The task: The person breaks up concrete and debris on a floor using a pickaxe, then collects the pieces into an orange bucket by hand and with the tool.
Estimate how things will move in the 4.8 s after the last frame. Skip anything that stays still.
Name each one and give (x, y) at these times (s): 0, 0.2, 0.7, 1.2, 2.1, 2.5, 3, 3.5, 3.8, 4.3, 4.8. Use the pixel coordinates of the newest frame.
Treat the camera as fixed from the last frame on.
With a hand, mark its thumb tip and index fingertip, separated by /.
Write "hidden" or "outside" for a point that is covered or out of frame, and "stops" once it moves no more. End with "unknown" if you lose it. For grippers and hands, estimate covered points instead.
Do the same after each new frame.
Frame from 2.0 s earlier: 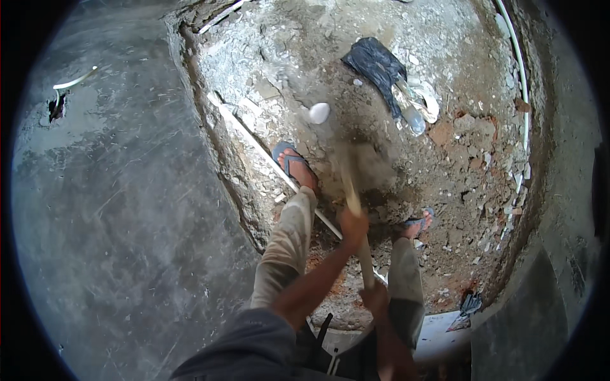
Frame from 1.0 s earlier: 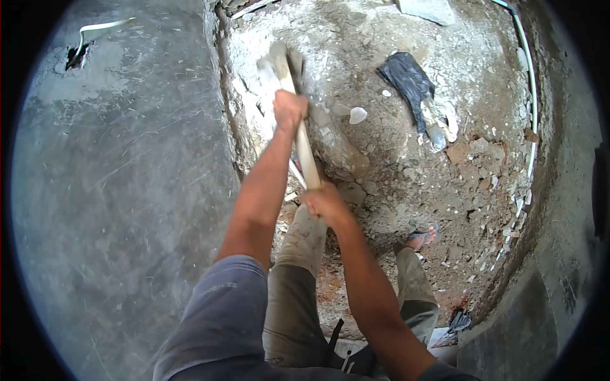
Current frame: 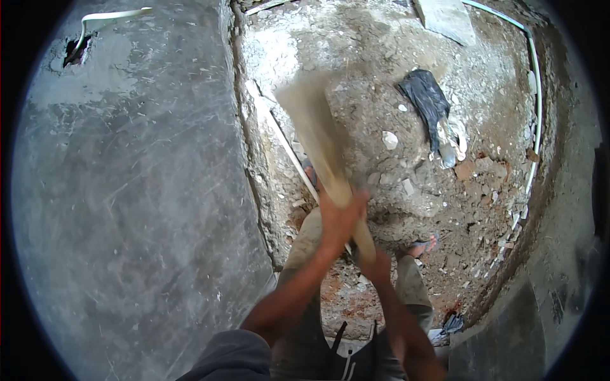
wooden-handled hoe: (332, 171) (281, 42) (281, 75) (362, 186) (340, 71) (375, 165) (426, 243) (477, 319) (475, 338) (477, 347) (491, 342)
left hand: (363, 190)/(355, 194) (286, 7)/(282, 15) (275, 50)/(275, 56) (368, 181)/(358, 177) (342, 56)/(334, 57) (382, 156)/(374, 152) (433, 243)/(424, 241) unknown
right hand: (358, 255)/(365, 245) (303, 107)/(309, 92) (296, 138)/(299, 135) (368, 268)/(371, 264) (332, 143)/(334, 144) (370, 244)/(371, 241) (420, 319)/(422, 311) (467, 344)/(468, 340) (468, 360)/(468, 360) (478, 370)/(477, 373) (498, 359)/(496, 365)

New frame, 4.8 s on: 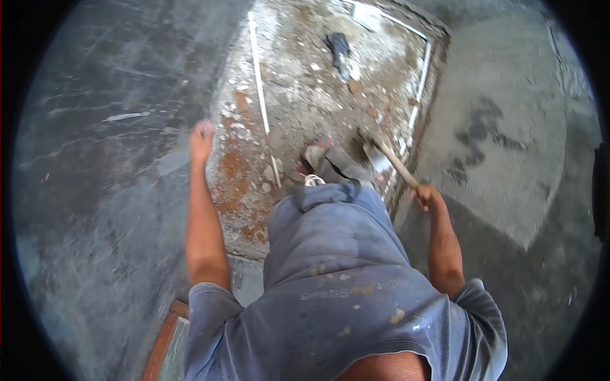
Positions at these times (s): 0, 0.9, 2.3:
wooden-handled hoe: (393, 160) (394, 146) (394, 158)
left hand: (212, 133)/(210, 133) (251, 257)/(247, 252) (478, 229)/(472, 208)
right hand: (411, 190)/(413, 197) (396, 160)/(397, 162) (390, 168)/(399, 169)

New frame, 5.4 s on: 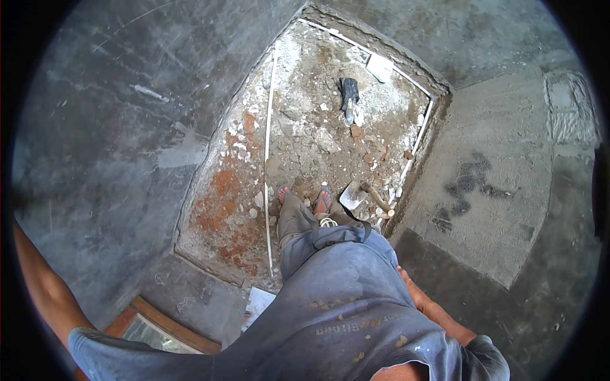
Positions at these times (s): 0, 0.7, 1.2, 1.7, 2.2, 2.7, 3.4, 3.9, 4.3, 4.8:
orange plastic scoop bucket: hidden hidden hidden (312, 271) (312, 271) (312, 271) (312, 271) (336, 278) (336, 234) (315, 179)
right hand: (402, 265)/(385, 279) (396, 265)/(375, 281) (254, 189)/(255, 176) (291, 170)/(289, 168) (328, 273)/(327, 275) (347, 241)/(344, 241) (290, 268)/(289, 266) (309, 269)/(311, 264) (338, 239)/(340, 229) (342, 202)/(353, 197)

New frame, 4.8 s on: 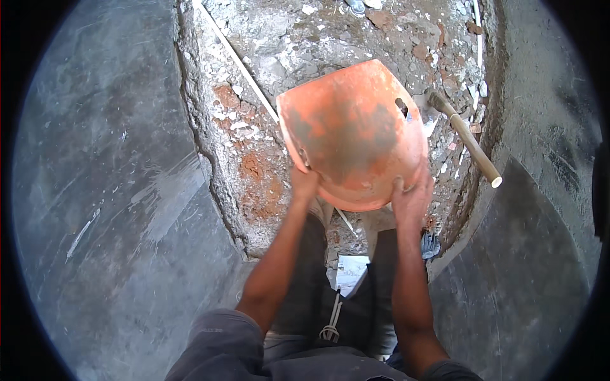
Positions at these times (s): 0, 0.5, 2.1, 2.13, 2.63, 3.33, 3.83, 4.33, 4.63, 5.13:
wooden-handled hoe: (461, 131) (461, 131) (298, 93) (308, 94) (331, 140) (344, 98) (343, 153) (314, 67) (356, 109) (345, 103)
orange plastic scoop bucket: (351, 135) (375, 147) (378, 156) stops
left hand: (321, 173)/(319, 156) (333, 189)/(308, 177) (306, 80)/(302, 86) (310, 83)/(307, 89) (348, 137)/(346, 139) (343, 88)/(345, 93) (357, 154)/(348, 148) (320, 50)/(317, 56) (361, 108)/(353, 106) (353, 117)/(342, 111)
right hand: (405, 179)/(425, 160) (397, 181)/(398, 177) (327, 137)/(327, 131) (332, 145)/(333, 136) (364, 212)/(367, 203) (359, 148)/(371, 148) (353, 224)/(358, 214) (314, 106)/(319, 110) (354, 167)/(357, 171) (335, 193)/(338, 192)

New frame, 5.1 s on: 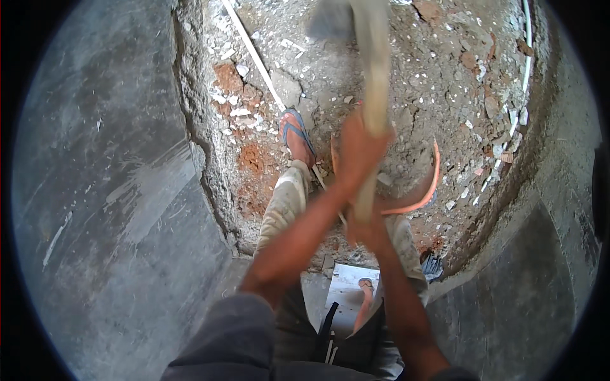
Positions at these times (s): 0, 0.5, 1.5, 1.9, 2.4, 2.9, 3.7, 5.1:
wooden-handled hoe: (375, 105) (357, 126) (221, 209) (123, 208) (75, 177) hidden hidden outside
left hand: (385, 128)/(371, 116) (368, 123)/(357, 121) (235, 164)/(239, 162) (114, 169)/(119, 168) (67, 133)/(69, 137) unknown
right hand: (345, 221)/(348, 219) (368, 194)/(371, 198) (460, 295)/(454, 296) (412, 349)/(412, 349) (400, 291)/(400, 285) unknown

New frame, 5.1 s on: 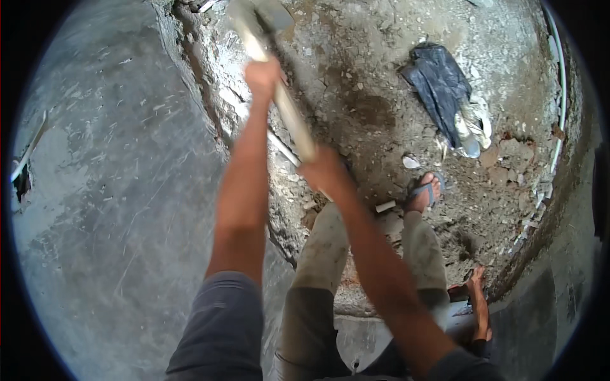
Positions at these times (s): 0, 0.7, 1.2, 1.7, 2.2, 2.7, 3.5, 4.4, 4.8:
wooden-handled hoe: (272, 81) (295, 69) (269, 106) (319, 198) (322, 199) (337, 206) (370, 215) (288, 66) (300, 105)
large grey concrete chunk: (291, 62) (291, 62) (291, 62) (330, 69) (299, 76) (347, 88) (513, 248) (488, 252) (488, 252)
left hand: (311, 55)/(311, 62) (296, 51)/(300, 55) (277, 82)/(278, 82) (346, 204)/(340, 204) (334, 191)/(334, 194) (335, 186)/(337, 189) (364, 191)/(366, 196) (284, 50)/(284, 55) (319, 94)/(319, 101)
right hand: (340, 158)/(345, 143) (303, 149)/(308, 147) (326, 174)/(330, 163) (337, 45)/(353, 41) (283, 92)/(300, 63) (351, 99)/(382, 62) (490, 280)/(500, 281) (326, 140)/(330, 133) (359, 170)/(364, 156)

